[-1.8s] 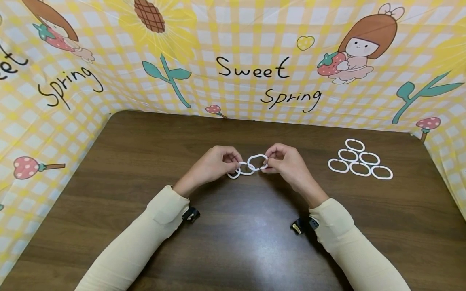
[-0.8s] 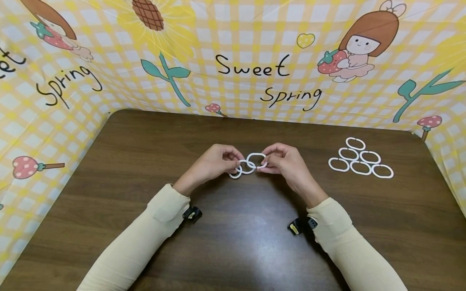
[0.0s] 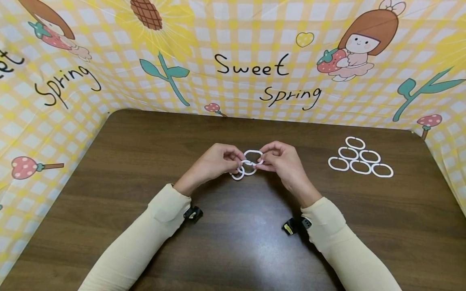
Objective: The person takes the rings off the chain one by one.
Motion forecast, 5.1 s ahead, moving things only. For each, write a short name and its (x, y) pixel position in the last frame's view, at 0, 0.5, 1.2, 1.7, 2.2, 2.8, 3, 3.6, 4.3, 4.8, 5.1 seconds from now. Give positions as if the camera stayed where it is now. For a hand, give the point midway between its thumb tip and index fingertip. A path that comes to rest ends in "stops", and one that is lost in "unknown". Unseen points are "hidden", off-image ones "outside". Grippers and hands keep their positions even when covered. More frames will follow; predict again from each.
white plastic ring: (253, 157) (253, 157) (253, 157) (253, 157) (253, 154) (256, 154) (262, 153) (304, 156) (349, 169) (364, 178) (363, 179)
right hand: (252, 155) (251, 154) (252, 154) (251, 154) (253, 153) (257, 152) (263, 152) (303, 153) (348, 166) (360, 174) (359, 174)

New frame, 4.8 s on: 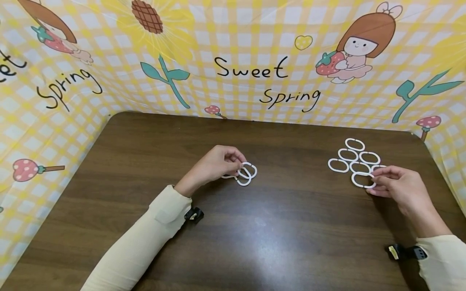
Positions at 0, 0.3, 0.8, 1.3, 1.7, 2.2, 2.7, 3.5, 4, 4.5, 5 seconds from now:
right hand: (360, 175) (359, 176) (359, 177) (359, 175) (349, 166) (319, 159) (290, 161) (260, 165) (250, 165) stops

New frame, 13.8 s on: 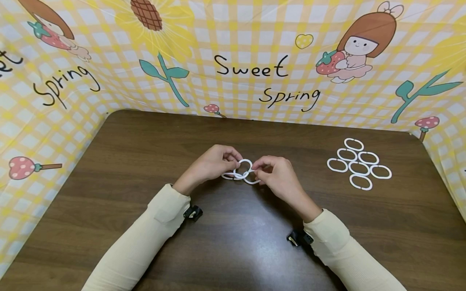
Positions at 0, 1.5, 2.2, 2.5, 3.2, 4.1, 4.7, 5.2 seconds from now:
white plastic ring: (252, 176) (306, 175) (333, 178) (337, 179) stops
right hand: (245, 171) (302, 168) (329, 173) (333, 174) (337, 174) (337, 173) (329, 167) (297, 162)

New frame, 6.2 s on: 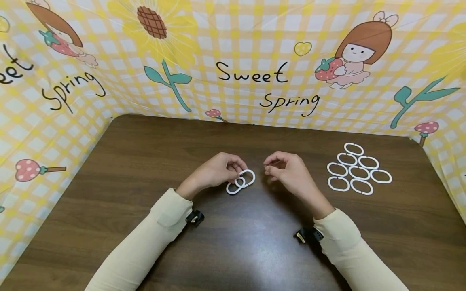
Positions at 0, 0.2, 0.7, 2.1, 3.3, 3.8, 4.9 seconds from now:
left hand: (233, 174) (233, 174) (232, 173) (226, 174) (223, 182) (222, 182) (225, 178)
right hand: (257, 167) (252, 168) (246, 170) stops

